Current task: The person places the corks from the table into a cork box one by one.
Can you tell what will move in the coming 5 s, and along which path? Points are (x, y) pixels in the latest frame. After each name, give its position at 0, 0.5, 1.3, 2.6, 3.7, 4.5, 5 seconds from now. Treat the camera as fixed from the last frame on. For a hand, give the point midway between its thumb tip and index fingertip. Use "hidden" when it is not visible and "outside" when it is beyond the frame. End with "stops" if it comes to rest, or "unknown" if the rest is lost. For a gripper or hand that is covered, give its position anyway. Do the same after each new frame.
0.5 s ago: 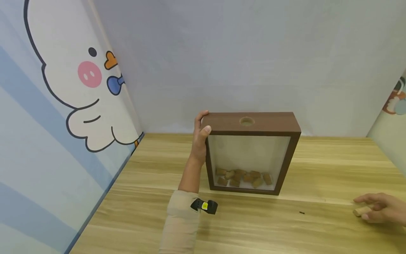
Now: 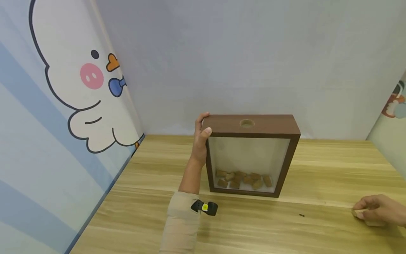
small tan cork: (360, 209) (359, 203) (328, 184) (294, 138) (244, 113) hidden hidden

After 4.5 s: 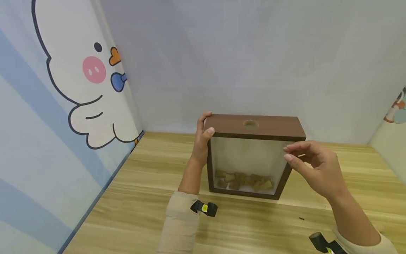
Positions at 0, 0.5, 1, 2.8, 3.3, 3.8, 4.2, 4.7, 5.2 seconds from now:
small tan cork: hidden hidden hidden hidden (362, 210) (329, 189) (305, 174) (281, 135) hidden
right hand: (281, 154) (291, 185) (298, 200) unknown

